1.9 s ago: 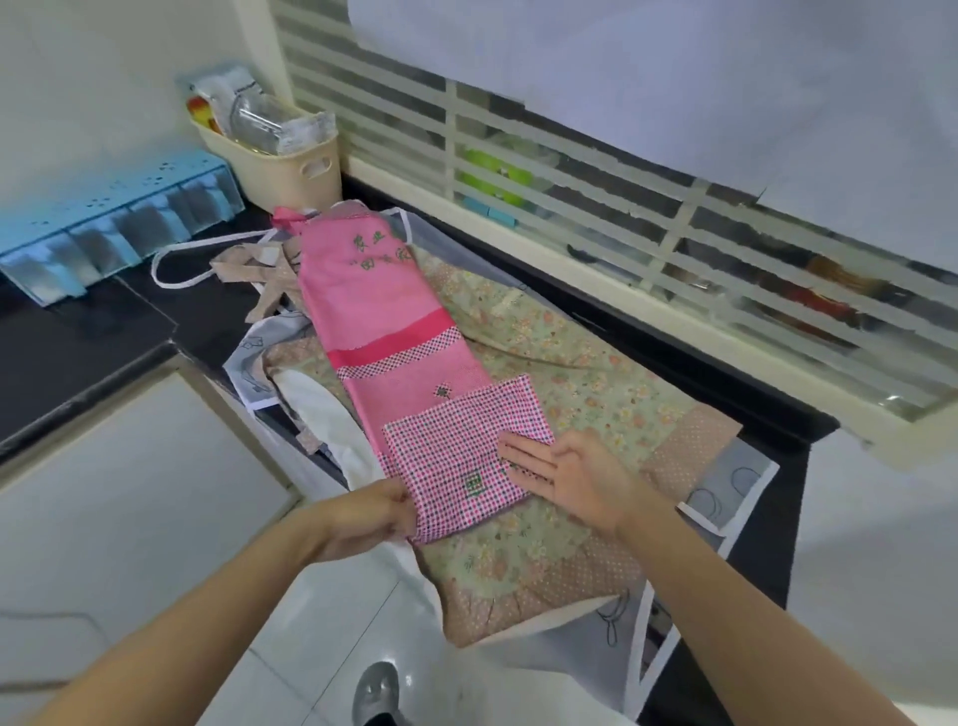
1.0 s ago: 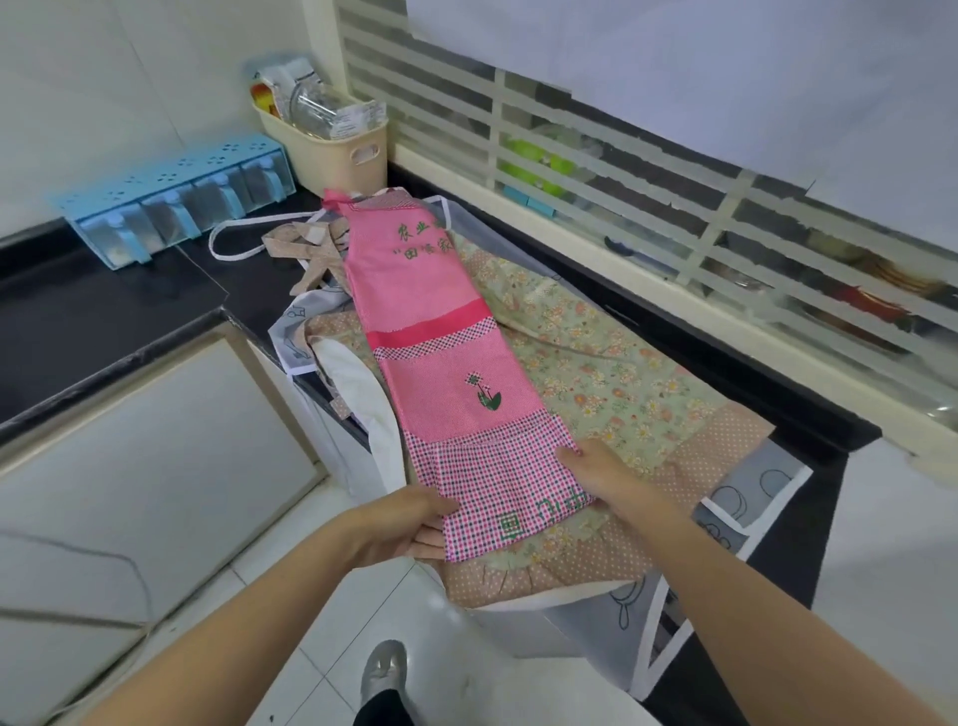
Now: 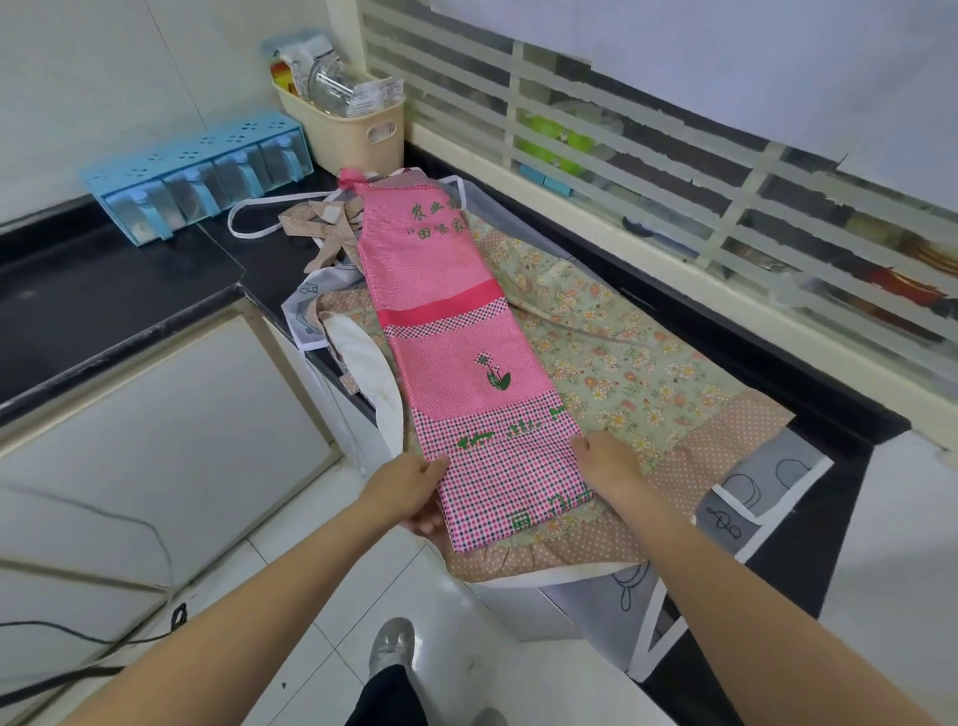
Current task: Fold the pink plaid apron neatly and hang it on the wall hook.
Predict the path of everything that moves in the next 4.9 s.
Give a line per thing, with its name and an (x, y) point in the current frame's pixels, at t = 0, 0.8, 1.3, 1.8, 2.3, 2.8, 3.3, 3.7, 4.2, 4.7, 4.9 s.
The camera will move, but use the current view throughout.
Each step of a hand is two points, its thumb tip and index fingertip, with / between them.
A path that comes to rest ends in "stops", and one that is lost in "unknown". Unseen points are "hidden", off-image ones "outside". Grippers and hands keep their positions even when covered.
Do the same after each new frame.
pink plaid apron: (457, 359) (456, 359) (457, 357) (450, 332) (452, 340) (454, 341) (453, 340) (445, 312) (443, 309) stops
left hand: (448, 451)/(437, 478) (447, 541)/(478, 486) (457, 557)/(471, 483) (429, 430)/(440, 441) (425, 417)/(424, 448) (417, 419)/(400, 409) (464, 445)/(462, 422) (396, 410)/(422, 411) (431, 363)/(427, 327) (453, 444)/(455, 377) (425, 425)/(429, 373)
right hand: (573, 432)/(582, 468) (578, 483)/(525, 448) (578, 485)/(527, 441) (552, 416)/(539, 412) (548, 400)/(547, 423) (553, 405)/(554, 425) (514, 483)/(501, 413) (540, 372)/(533, 377) (530, 371)/(530, 375) (473, 431)/(481, 366) (513, 404)/(494, 360)

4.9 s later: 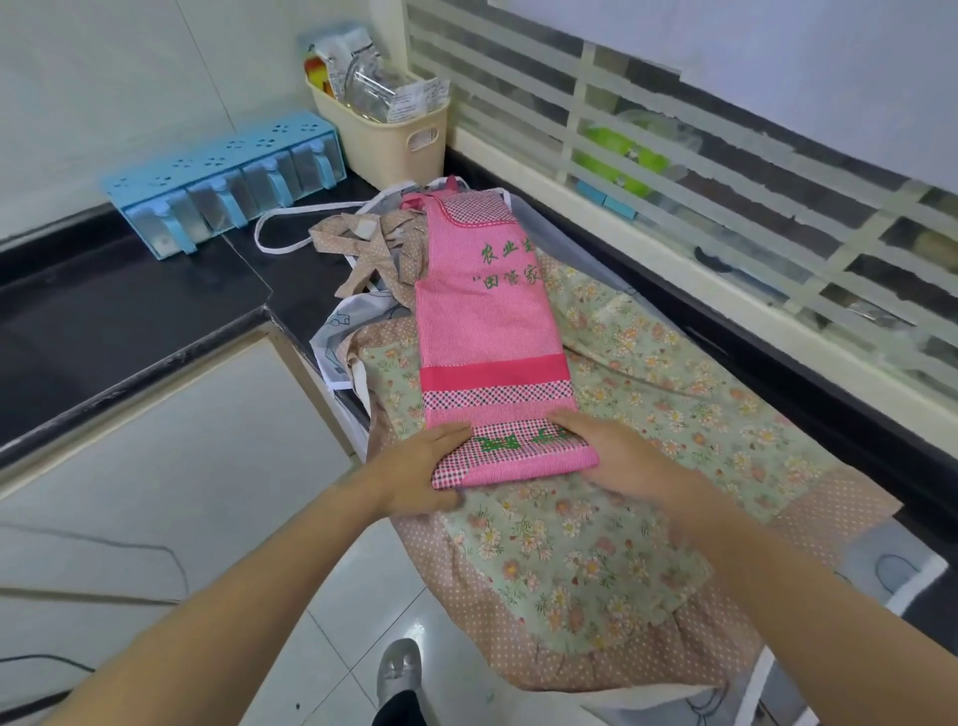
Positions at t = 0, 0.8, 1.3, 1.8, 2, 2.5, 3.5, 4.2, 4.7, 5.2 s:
pink plaid apron: (489, 344) (493, 327) (498, 332) (497, 330) (497, 330) (495, 315) (494, 329) (499, 304) (518, 310) (511, 305)
left hand: (470, 492)/(473, 423) (475, 399)/(475, 359) (489, 438)/(505, 395) (487, 450)/(504, 396) (469, 449)/(489, 391) (432, 338)/(416, 359) (418, 367)/(456, 341) (425, 315)/(409, 323) (496, 354)/(511, 310) (449, 342)/(487, 315)
right hand: (567, 466)/(546, 411) (566, 384)/(572, 408) (561, 392)/(568, 400) (499, 433)/(517, 382) (511, 455)/(521, 380) (553, 355)/(552, 365) (539, 407)/(519, 348) (539, 339)/(542, 347) (538, 361)/(554, 349) (518, 368)/(514, 317)

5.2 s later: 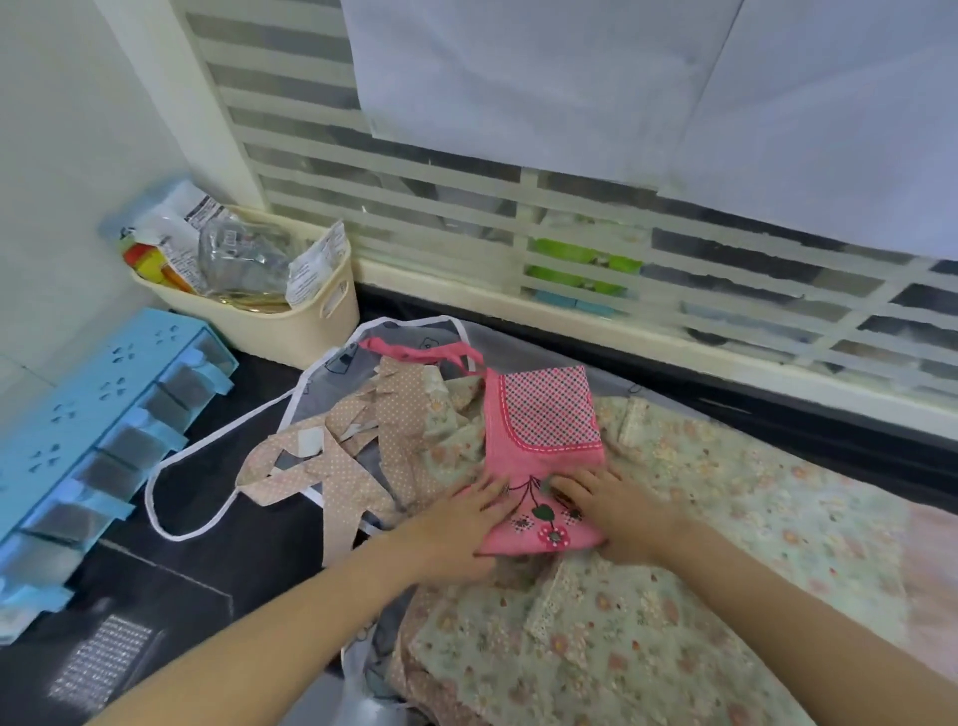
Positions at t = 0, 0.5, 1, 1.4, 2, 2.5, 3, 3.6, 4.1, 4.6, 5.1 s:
pink plaid apron: (539, 464) (519, 455) (520, 452) (542, 467) (531, 492) (539, 498) (574, 455) (635, 413) (605, 398) (540, 424) (544, 348)
left hand: (502, 554)/(518, 489) (487, 457)/(470, 432) (513, 503)/(520, 432) (527, 442)/(501, 444) (500, 467)/(504, 441) (504, 429)/(499, 412) (485, 349)/(481, 337) (503, 318)/(497, 341) (591, 381)/(568, 410) (519, 411)/(503, 414) (557, 346)/(549, 357)
right hand: (582, 537)/(543, 472) (562, 448)/(567, 444) (524, 510)/(530, 444) (567, 444)/(571, 449) (487, 378)/(498, 386) (513, 491)/(506, 470) (555, 423)/(546, 424) (640, 379)/(633, 383) (611, 360)/(605, 366) (675, 284)/(678, 278) (580, 355)/(557, 336)

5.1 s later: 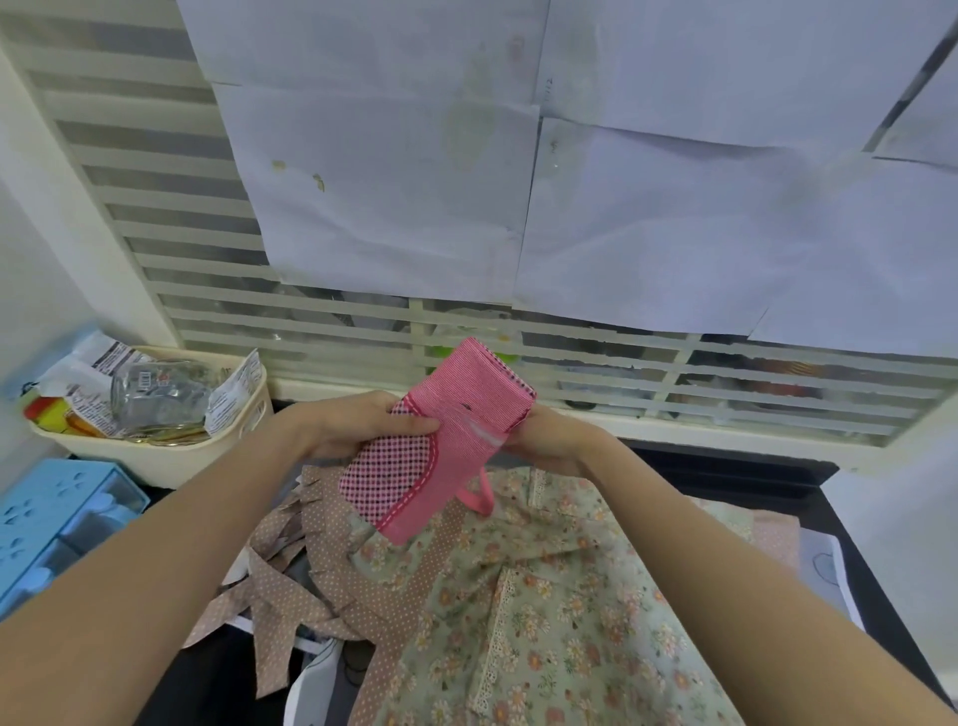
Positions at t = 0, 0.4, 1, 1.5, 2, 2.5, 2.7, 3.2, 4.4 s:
pink plaid apron: (440, 440) (429, 427) (404, 425) (423, 472) (443, 415) (406, 413) (412, 441) (405, 450) (429, 444)
left hand: (443, 439)/(447, 446) (445, 407)/(436, 425) (411, 387)/(396, 405) (444, 455)/(437, 456) (434, 404)/(446, 410) (411, 384)/(414, 383) (427, 407)/(432, 401) (423, 434)/(455, 424) (463, 377)/(471, 397)
right hand: (470, 440)/(452, 427) (469, 414)/(467, 425) (447, 417)/(489, 440) (456, 423)/(460, 430) (506, 440)/(503, 441) (462, 403)/(464, 417) (446, 413)/(442, 425) (471, 393)/(480, 369) (471, 362)/(483, 383)

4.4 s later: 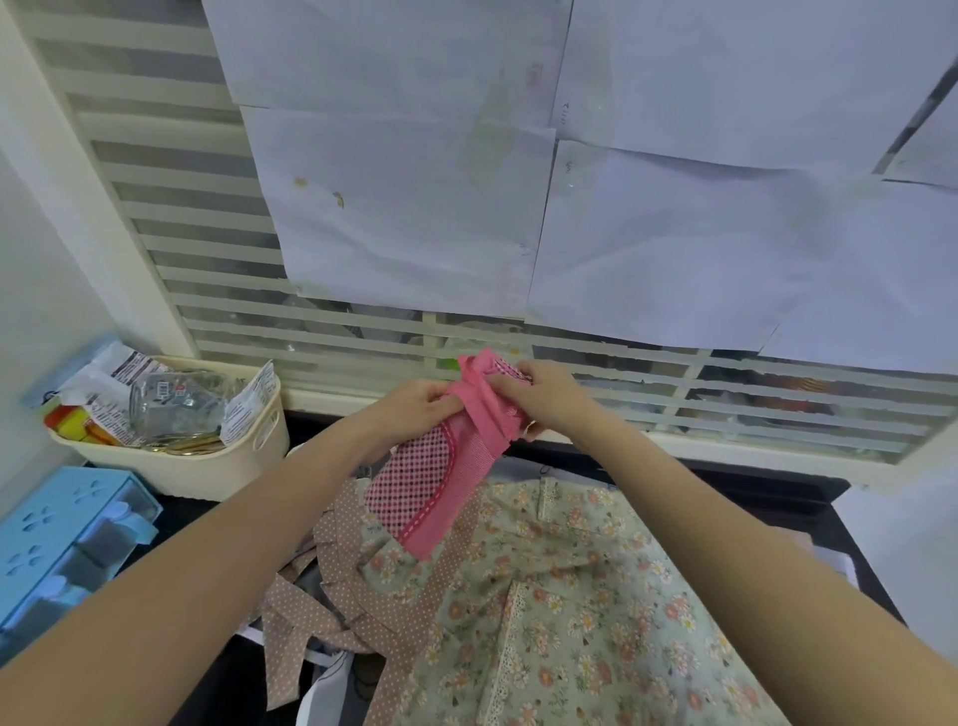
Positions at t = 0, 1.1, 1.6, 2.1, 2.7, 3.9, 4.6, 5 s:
pink plaid apron: (443, 457) (484, 466) (486, 458) (497, 432) (456, 461) (458, 410) (456, 475) (440, 380)
left hand: (478, 391)/(485, 411) (483, 383)/(494, 340) (458, 346)/(466, 340) (507, 416)/(516, 395) (478, 428)/(459, 437) (454, 386)/(469, 367) (433, 463)/(435, 466) (427, 411)/(438, 402)
right hand: (486, 376)/(497, 397) (530, 372)/(523, 382) (546, 365)/(532, 378) (553, 354)/(545, 368) (489, 410)/(519, 413) (466, 404)/(457, 383) (614, 326)/(611, 335) (531, 452)/(529, 406)

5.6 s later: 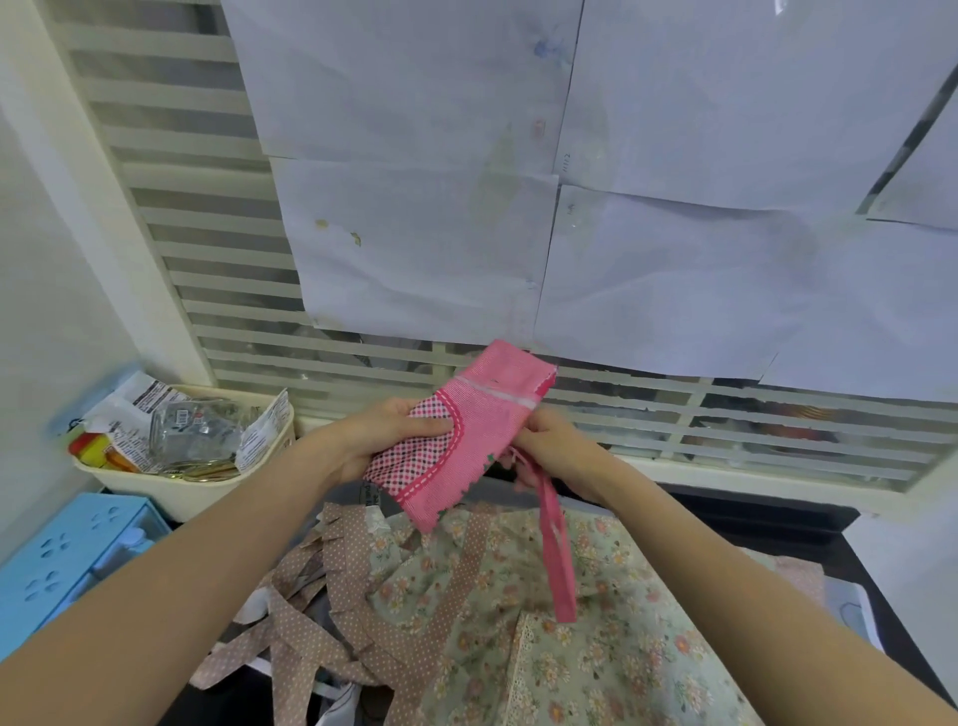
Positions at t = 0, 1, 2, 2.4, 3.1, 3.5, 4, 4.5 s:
pink plaid apron: (461, 433) (490, 522) (492, 449) (488, 442) (470, 406) (486, 386) (497, 427) (471, 390)
left hand: (454, 432)/(458, 432) (480, 491)/(494, 496) (478, 461)/(495, 453) (485, 431)/(494, 439) (459, 392)/(476, 386) (469, 369)/(487, 365) (491, 398)/(502, 386) (467, 362)/(456, 345)
right hand: (498, 432)/(494, 452) (518, 393)/(520, 404) (537, 360)/(520, 360) (530, 348)/(524, 314) (550, 326)/(552, 315) (531, 377)/(512, 376) (514, 461)/(513, 460) (512, 403)/(528, 412)

